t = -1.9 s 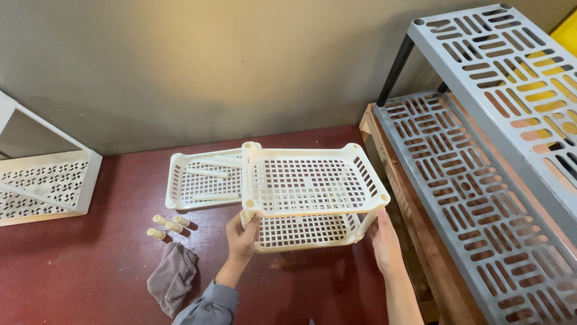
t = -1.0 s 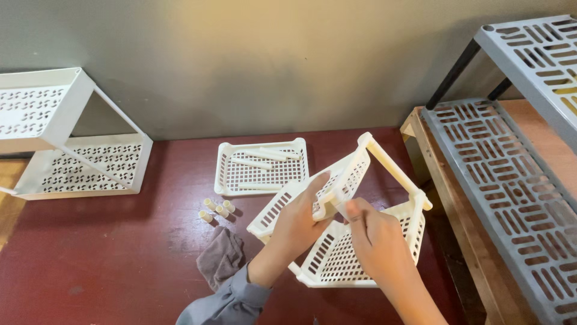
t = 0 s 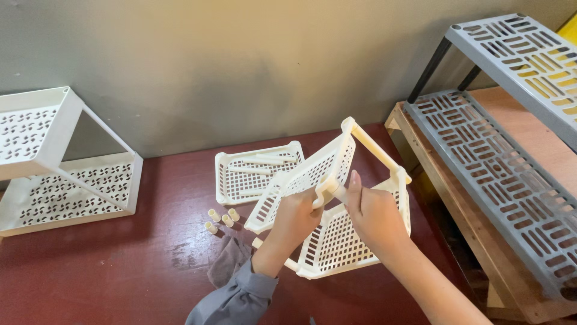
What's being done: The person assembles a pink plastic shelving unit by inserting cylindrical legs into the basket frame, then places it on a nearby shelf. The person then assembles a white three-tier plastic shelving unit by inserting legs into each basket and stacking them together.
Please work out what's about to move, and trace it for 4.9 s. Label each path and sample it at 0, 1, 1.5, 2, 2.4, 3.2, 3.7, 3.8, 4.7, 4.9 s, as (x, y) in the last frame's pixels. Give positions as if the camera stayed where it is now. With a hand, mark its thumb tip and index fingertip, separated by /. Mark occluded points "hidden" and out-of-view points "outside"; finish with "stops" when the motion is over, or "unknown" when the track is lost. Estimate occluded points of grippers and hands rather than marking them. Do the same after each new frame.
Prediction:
empty white plastic basket: (305, 179) (290, 168) (292, 182) (298, 173) (283, 170) (312, 174) (332, 174) (334, 175) (349, 174) (354, 148)
white plastic basket with four legs: (352, 230) (331, 219) (337, 235) (349, 211) (336, 222) (354, 243) (382, 237) (387, 235) (422, 214) (417, 247)
left hand: (320, 200)/(322, 188) (319, 186)/(330, 168) (319, 195)/(329, 176) (326, 190)/(335, 180) (305, 193)/(319, 170) (314, 213)/(335, 194) (275, 188)/(289, 158) (293, 175)/(294, 147) (351, 159)/(336, 168) (356, 158)/(341, 167)
right hand: (351, 179)/(352, 210) (361, 165)/(355, 187) (366, 168)/(364, 201) (378, 182)/(372, 186) (388, 172)/(373, 201) (380, 166)/(381, 152) (369, 171)/(369, 173) (367, 175)/(366, 179) (365, 137)/(379, 158) (375, 137)/(379, 170)

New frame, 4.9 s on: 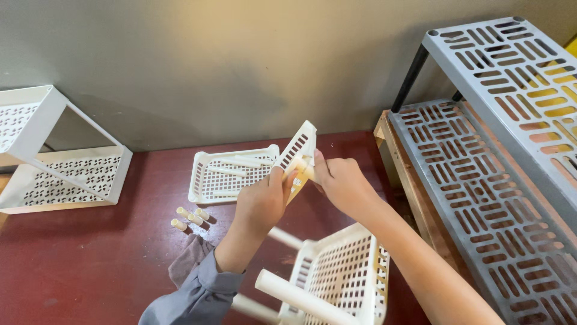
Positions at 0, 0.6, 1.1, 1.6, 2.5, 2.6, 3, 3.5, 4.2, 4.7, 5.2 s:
empty white plastic basket: (294, 164) (303, 161) (298, 167) (189, 131) (205, 177) (204, 179) (202, 189) (177, 191) (228, 146) (216, 153) (219, 189)
white plastic basket with four legs: (338, 282) (348, 252) (347, 260) (344, 285) (308, 245) (305, 243) (285, 237) stops
white plastic basket holding loose tubes: (234, 175) (234, 175) (234, 175) (234, 175) (234, 175) (234, 175) (234, 175) (234, 175) (234, 175) (236, 181) (223, 173)
left hand: (294, 176)/(279, 184) (311, 170)/(293, 176) (303, 169)/(286, 176) (190, 148)/(174, 164) (194, 178)/(168, 187) (194, 185)/(164, 191) (178, 217)/(150, 209) (120, 240)/(112, 251) (162, 185)/(156, 161) (201, 204)/(198, 204) (192, 197)/(194, 196)
right hand: (315, 154)/(324, 189) (339, 160)/(344, 184) (336, 163)/(338, 191) (363, 163)/(367, 196) (368, 193)/(366, 215) (375, 195)/(363, 212) (399, 189)/(407, 187) (301, 168)/(268, 170) (286, 168)/(283, 172) (271, 171)/(271, 177) (276, 186)/(274, 194)

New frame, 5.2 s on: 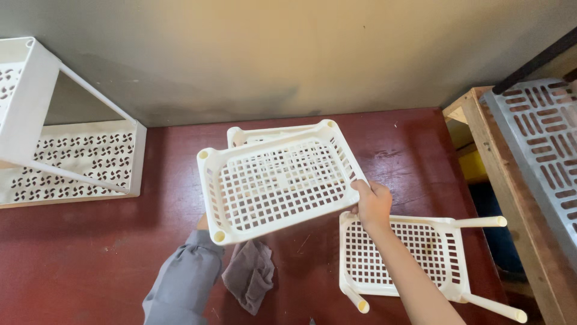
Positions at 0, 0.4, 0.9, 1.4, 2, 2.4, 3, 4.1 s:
empty white plastic basket: (281, 182) (312, 185) (372, 152) (316, 187) (311, 195) (308, 186) stops
white plastic basket holding loose tubes: (278, 158) (236, 143) (197, 146) (280, 157) (308, 176) (306, 179) stops
left hand: (236, 183)/(235, 181) (184, 175)/(188, 175) (137, 186)/(141, 181) (220, 182)/(220, 176) (255, 199)/(251, 193) (255, 202)/(248, 206) stops
right hand: (356, 183)/(350, 191) (390, 195)/(382, 193) (427, 190)/(420, 193) (368, 190)/(364, 194) (365, 175)/(364, 173) (362, 183)/(364, 176) (361, 184)/(364, 175) (360, 186)/(364, 186)

